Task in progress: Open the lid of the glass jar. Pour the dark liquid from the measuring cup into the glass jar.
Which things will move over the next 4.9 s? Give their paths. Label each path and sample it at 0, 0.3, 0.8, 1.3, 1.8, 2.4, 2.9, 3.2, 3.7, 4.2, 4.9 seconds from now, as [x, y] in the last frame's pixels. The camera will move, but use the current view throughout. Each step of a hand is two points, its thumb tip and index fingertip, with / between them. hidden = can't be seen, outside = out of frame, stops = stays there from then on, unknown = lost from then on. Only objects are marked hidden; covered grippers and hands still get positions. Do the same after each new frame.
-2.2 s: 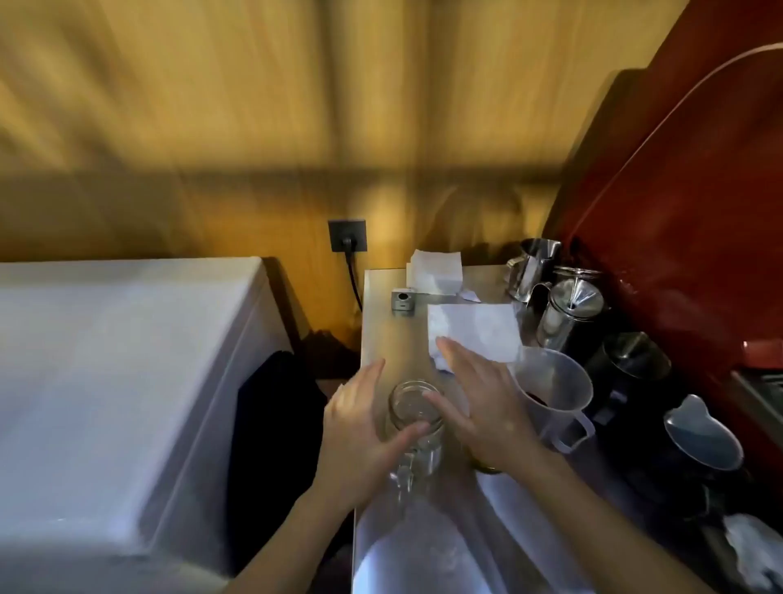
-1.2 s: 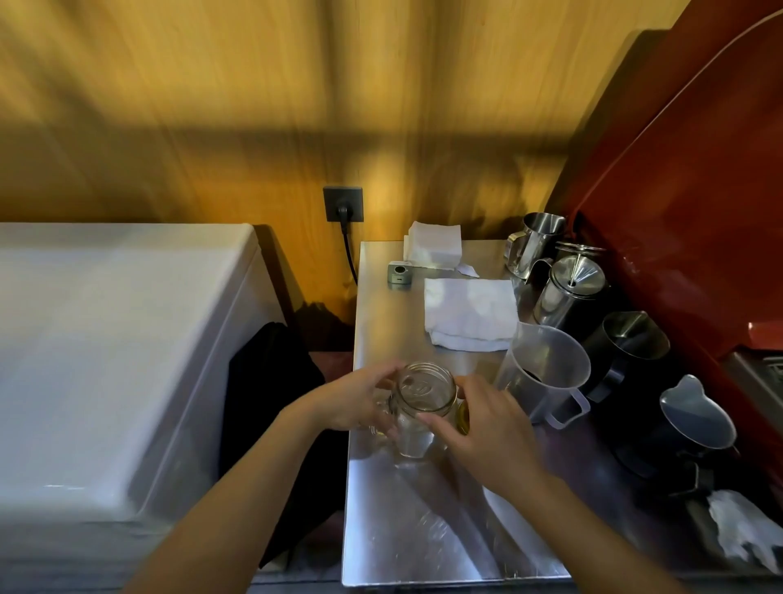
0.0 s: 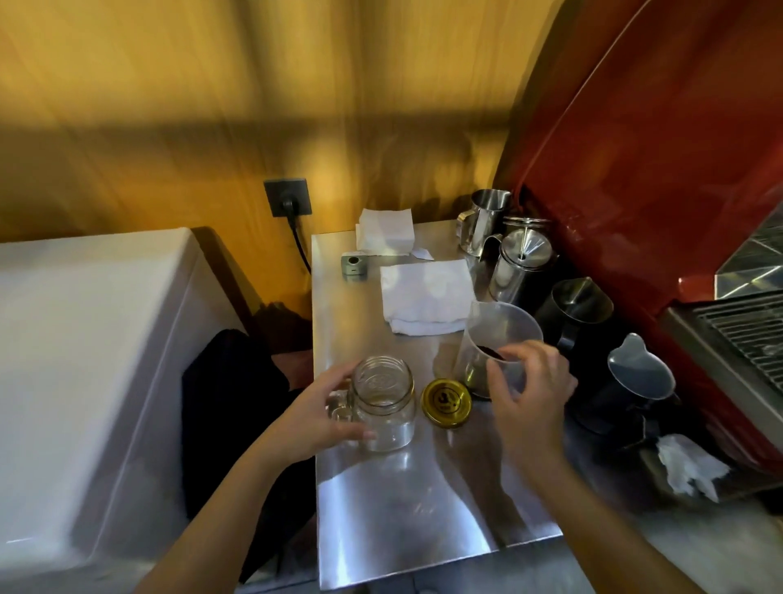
clear plastic measuring cup: [498, 348] [499, 350] [488, 351] [496, 305] [466, 330] [434, 331] [420, 330] [410, 329] [402, 332] [395, 334] [394, 331]
left hand: [377, 435]/[371, 364] [378, 437]/[370, 365] [387, 436]/[371, 368] [390, 437]/[369, 366] [394, 435]/[368, 365] [390, 434]/[368, 366] [392, 431]/[369, 364] stops
right hand: [492, 360]/[499, 351] [512, 364]/[520, 360] [523, 347]/[517, 357] [558, 297]/[544, 292] [480, 295]/[477, 283] [421, 296]/[413, 290] [396, 302]/[399, 300] [377, 308]/[386, 305] [370, 314]/[380, 308] [361, 325]/[377, 320] [358, 328]/[387, 320]

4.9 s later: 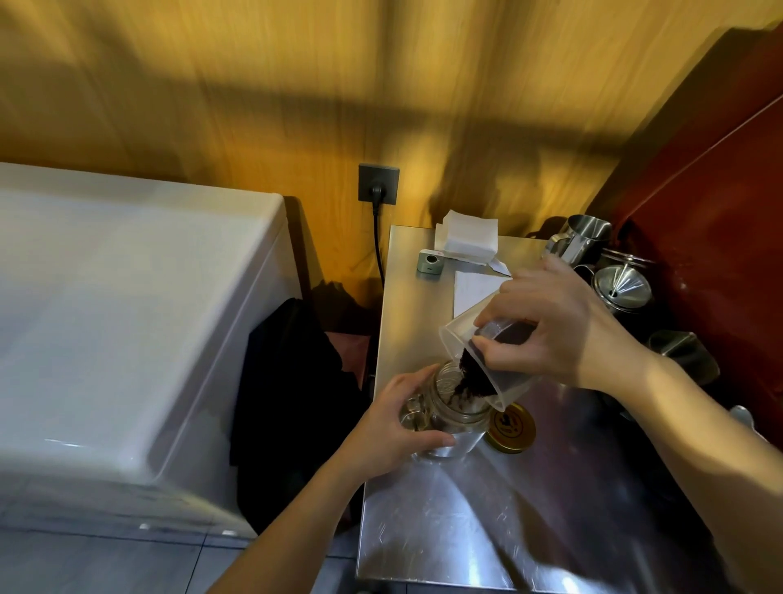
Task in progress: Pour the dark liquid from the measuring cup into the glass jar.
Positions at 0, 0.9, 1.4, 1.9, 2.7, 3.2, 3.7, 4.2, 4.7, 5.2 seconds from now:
right hand: [470, 332]/[491, 330] [466, 334]/[488, 333] [465, 336]/[486, 335] [460, 342]/[475, 338] [470, 342]/[483, 335] [471, 340]/[485, 331] [469, 341]/[482, 334] [463, 343]/[478, 336] [467, 346]/[480, 337] [466, 354]/[479, 345]

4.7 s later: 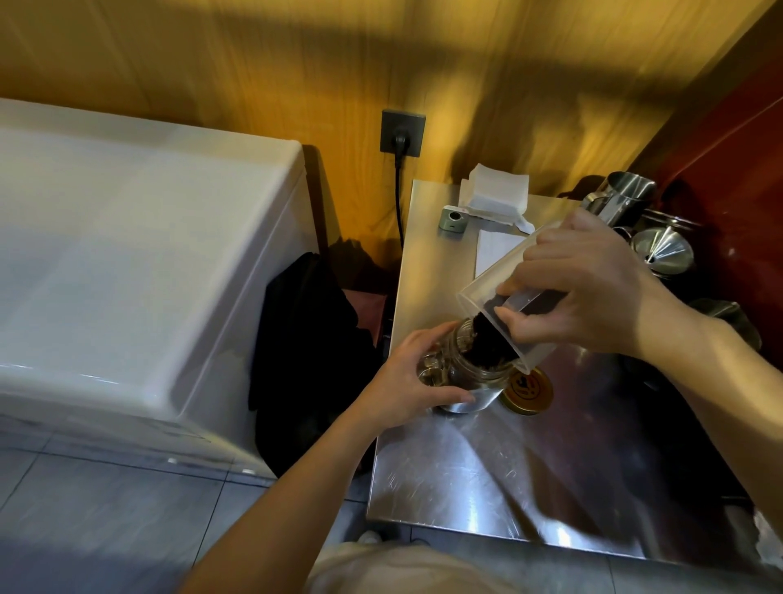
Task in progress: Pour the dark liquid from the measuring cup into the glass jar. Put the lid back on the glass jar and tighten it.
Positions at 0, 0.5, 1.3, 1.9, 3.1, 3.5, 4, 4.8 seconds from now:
clear plastic measuring cup: [524, 293] [519, 293] [517, 288] [516, 289] [508, 286] [506, 289] [563, 287] [614, 342]
right hand: [493, 301]/[507, 292] [491, 309]/[505, 300] [488, 301]/[503, 296] [490, 300]/[508, 302] [486, 319]/[503, 315] [492, 325]/[513, 327] [618, 274]/[610, 270] [649, 378]/[653, 381]

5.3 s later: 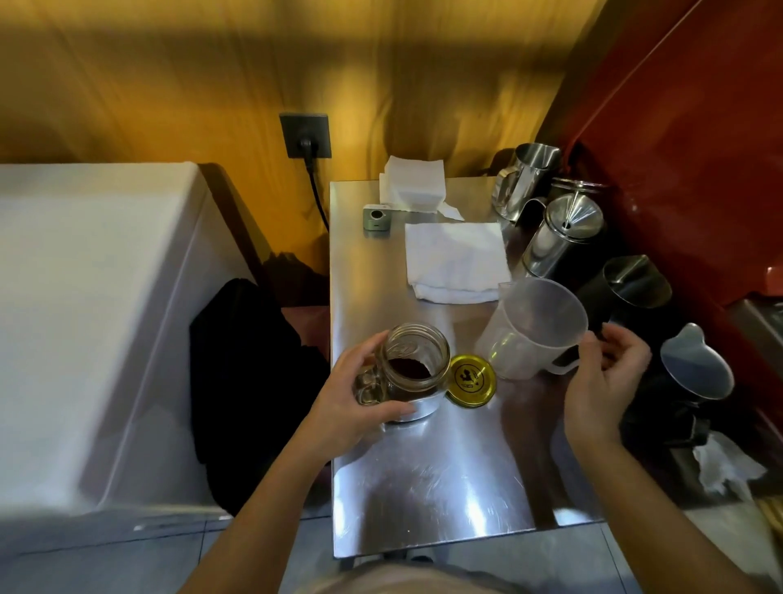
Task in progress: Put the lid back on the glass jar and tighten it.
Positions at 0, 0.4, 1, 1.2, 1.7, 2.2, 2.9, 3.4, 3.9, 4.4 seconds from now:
gold metal jar lid: [470, 381] [470, 381] [469, 376] [477, 364] [444, 342] [423, 346] [410, 361] stops
left hand: [413, 407]/[393, 335] [415, 407]/[393, 333] [415, 408]/[398, 332] [410, 410]/[399, 333] [409, 410]/[399, 331] [408, 406]/[395, 329] [408, 403]/[396, 332] [407, 404]/[396, 330] [408, 401]/[394, 327] [398, 401]/[400, 332]
right hand: [586, 333]/[599, 323] [471, 371]/[487, 357] [439, 384]/[483, 358] [448, 369]/[479, 355] [420, 374]/[429, 301] [415, 380]/[395, 305] [422, 388]/[361, 336] [370, 393]/[422, 334] [387, 389]/[382, 325] [414, 407]/[358, 342]

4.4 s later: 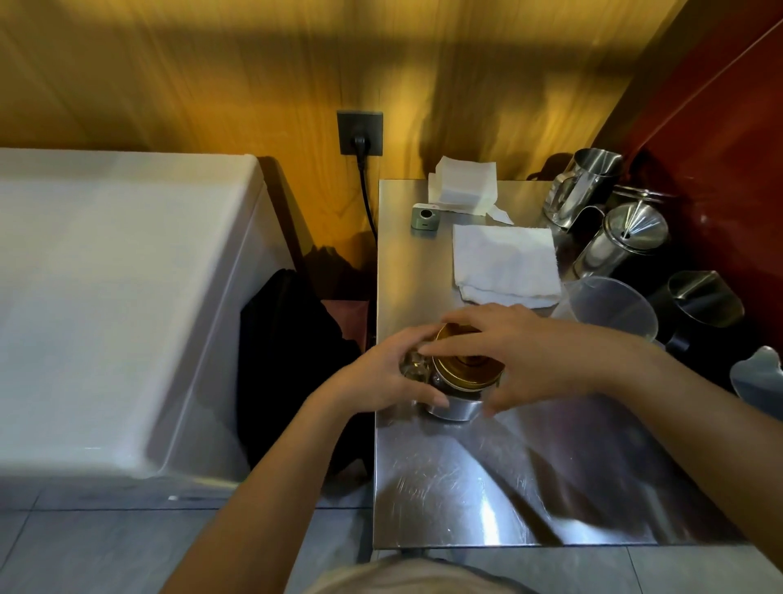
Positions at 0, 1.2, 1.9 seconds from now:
left hand: [448, 400]/[451, 332] [478, 414]/[456, 347] [489, 407]/[457, 344]
right hand: [469, 407]/[416, 338] [448, 401]/[441, 346] [431, 377]/[454, 340]

